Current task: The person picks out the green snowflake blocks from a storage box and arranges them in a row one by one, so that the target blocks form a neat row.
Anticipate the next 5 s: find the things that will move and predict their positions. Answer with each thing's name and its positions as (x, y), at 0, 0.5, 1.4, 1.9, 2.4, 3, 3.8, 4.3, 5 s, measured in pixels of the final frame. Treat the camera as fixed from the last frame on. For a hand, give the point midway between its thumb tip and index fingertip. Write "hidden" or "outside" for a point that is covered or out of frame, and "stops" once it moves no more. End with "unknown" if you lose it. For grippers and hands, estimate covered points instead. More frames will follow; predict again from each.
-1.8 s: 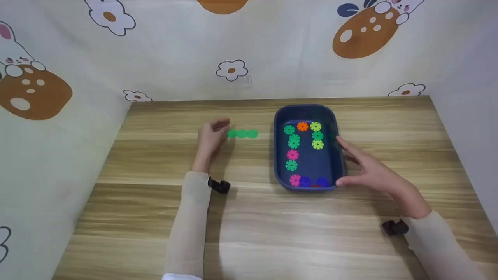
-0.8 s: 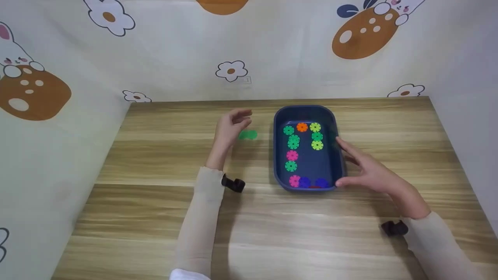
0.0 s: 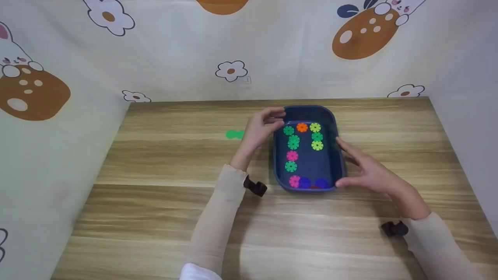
green snowflake block: (317, 137) (317, 137) (324, 143) (325, 147) (319, 167) (321, 162) (320, 146) (297, 127) (248, 118)
yellow snowflake block: (317, 145) (317, 145) (319, 151) (319, 157) (306, 170) stops
left hand: (281, 118) (305, 124) (317, 147) (320, 153) (316, 169) (318, 162) (316, 144) (292, 126) (243, 117)

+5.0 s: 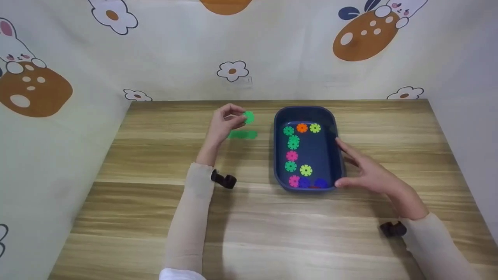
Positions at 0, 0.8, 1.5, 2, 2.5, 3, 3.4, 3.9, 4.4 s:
green snowflake block: (248, 117) (220, 126) (220, 132) stops
left hand: (243, 117) (213, 125) (213, 129) (213, 131) (212, 126) (219, 120) (228, 117) (246, 117) (269, 121)

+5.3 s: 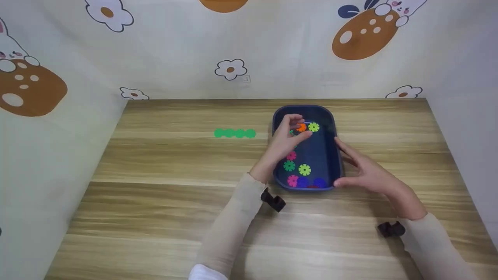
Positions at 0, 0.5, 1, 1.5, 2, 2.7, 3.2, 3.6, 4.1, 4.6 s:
green snowflake block: hidden hidden (311, 158) (311, 162) (312, 165) (316, 165) (318, 155) (311, 143) (284, 126) (248, 116)
left hand: (303, 127) (304, 136) (309, 160) (306, 164) (309, 165) (313, 164) (315, 153) (306, 141) (278, 125) (241, 115)

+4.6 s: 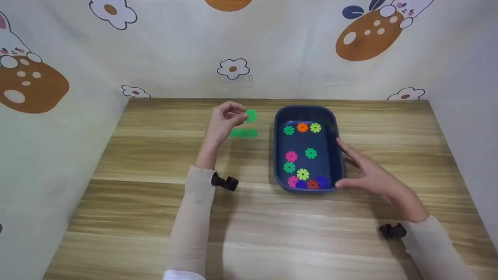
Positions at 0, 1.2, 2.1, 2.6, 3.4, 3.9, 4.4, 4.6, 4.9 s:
green snowflake block: (250, 116) (208, 128) (210, 132) stops
left hand: (243, 115) (201, 128) (201, 132) (199, 129) (213, 117) (232, 117) (270, 128) (289, 134) (309, 142)

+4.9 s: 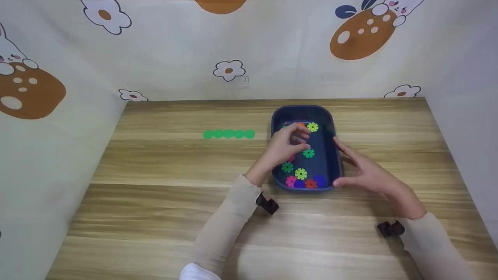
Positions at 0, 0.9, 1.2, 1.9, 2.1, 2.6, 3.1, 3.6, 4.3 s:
green snowflake block: (309, 153) (310, 157) (310, 159) (316, 159) (318, 156) (317, 147) (303, 131) (280, 119) (226, 115)
left hand: (306, 142) (307, 160) (306, 160) (312, 158) (314, 156) (312, 147) (298, 131) (274, 119) (220, 115)

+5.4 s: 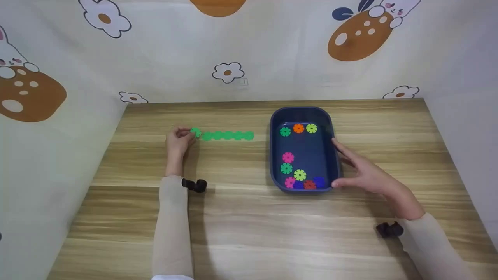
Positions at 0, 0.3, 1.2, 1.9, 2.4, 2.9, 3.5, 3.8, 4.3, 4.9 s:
green snowflake block: (286, 169) (286, 169) (286, 169) (286, 169) (286, 169) (286, 169) (298, 167) (302, 166) (305, 167) (312, 171)
left hand: (189, 133) (190, 135) (186, 136) (192, 131) (215, 130) (275, 149) (308, 157) (307, 156) (300, 166) (307, 171)

